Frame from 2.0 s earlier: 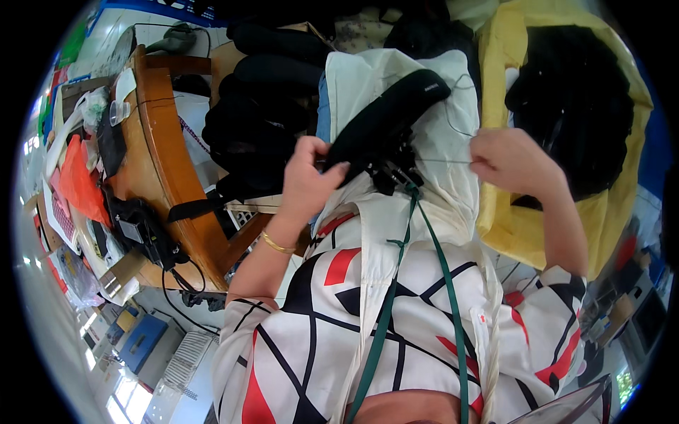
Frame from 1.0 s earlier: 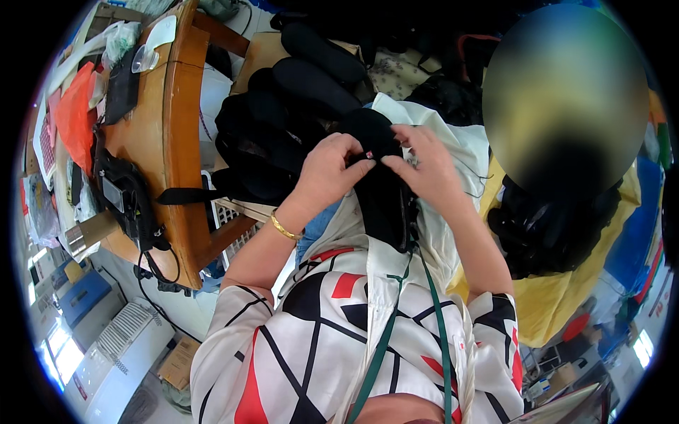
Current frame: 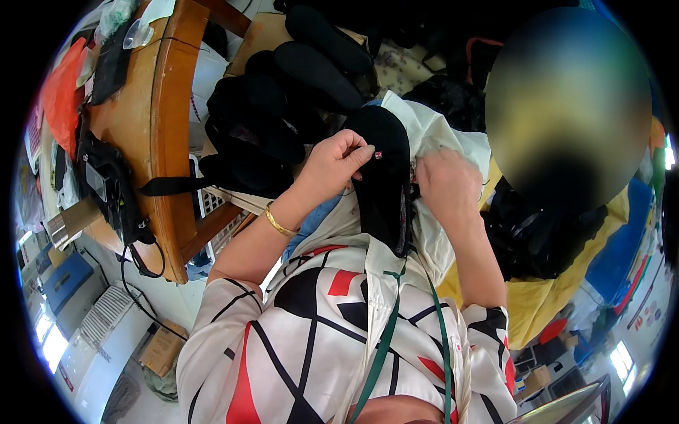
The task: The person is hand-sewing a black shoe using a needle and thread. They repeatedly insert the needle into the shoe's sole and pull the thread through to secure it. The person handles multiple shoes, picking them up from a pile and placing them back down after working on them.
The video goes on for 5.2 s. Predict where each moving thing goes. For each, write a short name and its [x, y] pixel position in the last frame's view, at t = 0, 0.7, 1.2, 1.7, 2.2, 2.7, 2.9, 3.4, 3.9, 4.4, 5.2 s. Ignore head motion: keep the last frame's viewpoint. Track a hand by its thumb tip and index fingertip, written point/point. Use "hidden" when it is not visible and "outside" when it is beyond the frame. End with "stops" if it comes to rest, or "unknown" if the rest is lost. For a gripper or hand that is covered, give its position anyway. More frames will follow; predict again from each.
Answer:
sewing needle with black thread: [402, 158] [414, 181] [419, 182] [421, 184] [494, 278] [414, 179] [388, 161] [379, 158] stops
left hand: [373, 150]/[367, 156] [368, 148]/[361, 155] [377, 160]/[367, 156] [376, 169]/[370, 164] [377, 158]/[374, 145] [392, 149]/[371, 139] [373, 145]/[367, 143] [368, 147]/[360, 139] [364, 145]/[363, 143] stops
right hand: [417, 160]/[431, 167] [455, 170]/[448, 194] [471, 170]/[461, 184] [467, 172]/[457, 178] [495, 270]/[500, 273] [423, 180]/[419, 177] [394, 175]/[393, 173] [388, 173]/[388, 168] [384, 170]/[385, 166] [382, 164]/[383, 161] [386, 163]/[388, 160]

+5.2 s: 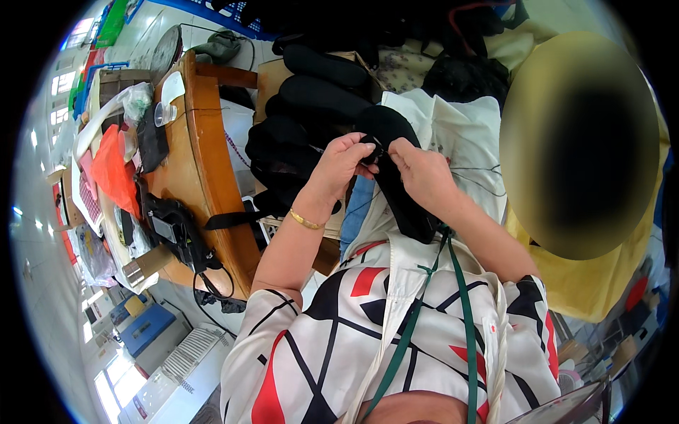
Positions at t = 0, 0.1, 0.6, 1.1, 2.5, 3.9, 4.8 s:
black cloth shoe: [398, 178] [397, 179] [401, 182] [407, 191] [406, 175] [401, 214] [401, 213]
sewing needle with black thread: [386, 153] [387, 152] [382, 147] [365, 118] [416, 115] [438, 180] [426, 185]
left hand: [372, 144]/[377, 149] [372, 144]/[377, 148] [378, 147]/[379, 148] [384, 147]/[384, 148] [394, 159]/[384, 137] [426, 176]/[416, 185] [417, 189]/[414, 191]
right hand: [397, 157]/[399, 153] [396, 155]/[400, 151] [392, 144]/[399, 145] [378, 128]/[380, 126] [426, 99]/[417, 111] [447, 173]/[449, 169] [442, 189]/[442, 188]

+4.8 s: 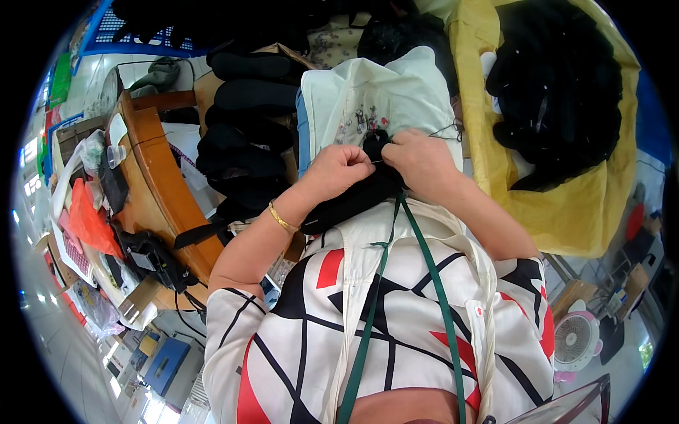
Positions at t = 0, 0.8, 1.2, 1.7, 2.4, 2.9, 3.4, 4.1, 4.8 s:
black cloth shoe: [358, 195] [363, 187] [365, 188] [365, 179] [366, 179] [372, 179] [369, 181] [374, 177] [371, 175]
sewing needle with black thread: [378, 161] [519, 130] [584, 175] [573, 165] [521, 146] [401, 175] [380, 160] [534, 138] [615, 151]
left hand: [370, 167]/[368, 169] [362, 171]/[361, 174] [360, 170]/[360, 171] [367, 164]/[350, 162] [370, 150]/[367, 139] [387, 168]/[377, 174] [375, 166]/[370, 172] [378, 167]/[375, 166] [375, 161]/[370, 159]
right hand: [396, 161]/[395, 160] [531, 126]/[531, 131] [597, 168]/[595, 169] [578, 149]/[578, 150] [529, 147]/[529, 140] [394, 193]/[399, 186] [390, 161]/[391, 158] [555, 139]/[554, 142] [615, 152]/[614, 152]

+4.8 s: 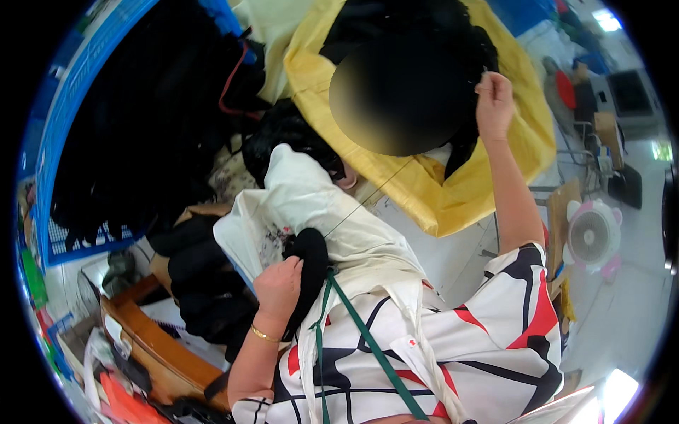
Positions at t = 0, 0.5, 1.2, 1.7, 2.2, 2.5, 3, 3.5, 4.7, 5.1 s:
sewing needle with black thread: [484, 74] [525, 26] [310, 235] [311, 233] [311, 233] [311, 233] hidden hidden [515, 124] [408, 136]
small dark scissors: hidden hidden hidden [339, 265] [335, 267] [348, 255] [307, 244] [307, 244] [317, 276] [317, 276]
left hand: [301, 263]/[296, 265] [301, 264]/[296, 265] [286, 250]/[290, 253] [285, 249]/[289, 250] [286, 249]/[290, 251] [288, 249]/[291, 250] [290, 249]/[290, 250] [290, 249]/[291, 251] [247, 270]/[244, 272] [320, 275]/[312, 270]
right hand: [483, 77]/[483, 77] [517, 27]/[518, 20] [317, 247]/[320, 238] [331, 266]/[341, 249] [331, 273]/[346, 258] [345, 265]/[347, 253] [305, 257]/[320, 244] [303, 255]/[316, 245] [524, 102]/[525, 107] [419, 139]/[416, 130]

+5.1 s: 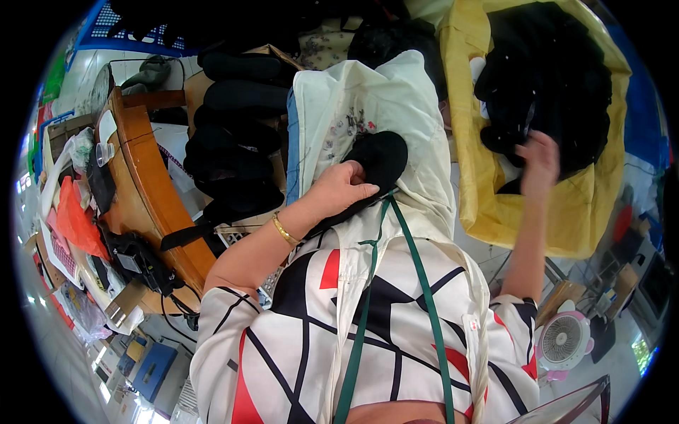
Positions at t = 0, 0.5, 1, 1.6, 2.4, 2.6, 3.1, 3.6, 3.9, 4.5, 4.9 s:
black cloth shoe: [361, 178] [322, 166] [318, 173] [576, 85] hidden hidden hidden hidden hidden hidden hidden
sewing needle with black thread: [525, 138] [379, 147] [359, 137] [390, 133] [428, 131] [409, 132] [389, 120] [378, 113] [383, 127] [360, 165] [360, 174]
small black fabric bow: hidden hidden hidden hidden hidden hidden [368, 143] [370, 138] [360, 136] [349, 172] [352, 183]
small shiny bead ornament: hidden hidden hidden hidden hidden hidden [358, 148] [357, 128] [360, 137] [348, 170] [351, 179]
left hand: [372, 188]/[363, 178] [338, 189]/[343, 171] [350, 184]/[337, 187] [319, 123]/[305, 119] [360, 147]/[365, 143] [360, 151]/[362, 148] [349, 145]/[354, 143] [352, 132]/[352, 122] [357, 144]/[360, 130] [343, 176]/[347, 160] [343, 184]/[349, 171]
right hand: [531, 148]/[534, 138] [381, 164]/[377, 151] [358, 159]/[365, 153] [572, 140]/[555, 123] [425, 133]/[417, 134] [414, 134]/[407, 134] [381, 147]/[379, 135] [376, 136]/[375, 133] [376, 137]/[375, 129] [376, 166]/[366, 161] [383, 177]/[368, 174]

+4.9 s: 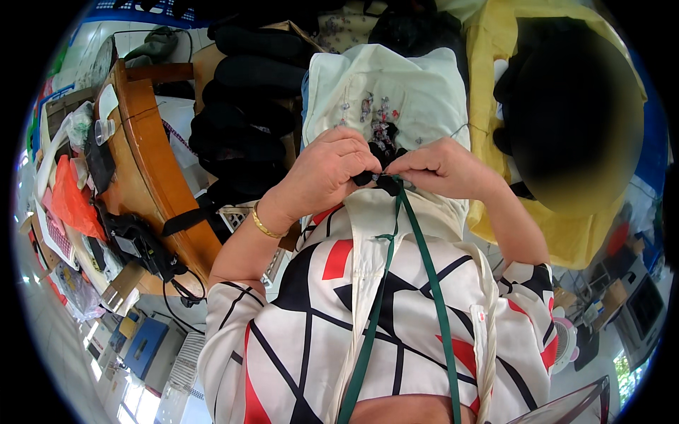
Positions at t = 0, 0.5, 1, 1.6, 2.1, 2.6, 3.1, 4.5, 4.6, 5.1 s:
black cloth shoe: [262, 45] [262, 45] [262, 45] [262, 45] [262, 45] [262, 45] [262, 45] [242, 38] [248, 42] [300, 26]
sewing needle with black thread: [385, 171] [383, 180] [388, 185] [388, 176] [382, 164] [384, 186] [360, 212] [418, 111] [420, 115] [446, 116]
small black fabric bow: [378, 180] [376, 189] [382, 195] [383, 196] [374, 171] [378, 168] [379, 162] [405, 104] [408, 107] [445, 91]
small shiny bead ornament: [377, 176] [376, 185] [382, 193] [383, 190] [383, 177] [383, 166] [381, 161] [406, 104] [408, 107] [445, 92]
left hand: [367, 180]/[376, 168] [367, 186]/[376, 179] [376, 200]/[381, 186] [380, 199]/[380, 186] [377, 177]/[376, 165] [381, 169]/[379, 158] [379, 167]/[377, 155] [323, 49]/[319, 36] [307, 41]/[307, 30] [297, 59]/[281, 31]
right hand: [408, 177]/[393, 172] [398, 182]/[387, 179] [395, 191]/[392, 191] [388, 189]/[383, 172] [396, 177]/[388, 168] [401, 184]/[392, 184] [380, 200]/[369, 202] [415, 116]/[417, 110] [418, 119]/[421, 113] [455, 103]/[449, 101]

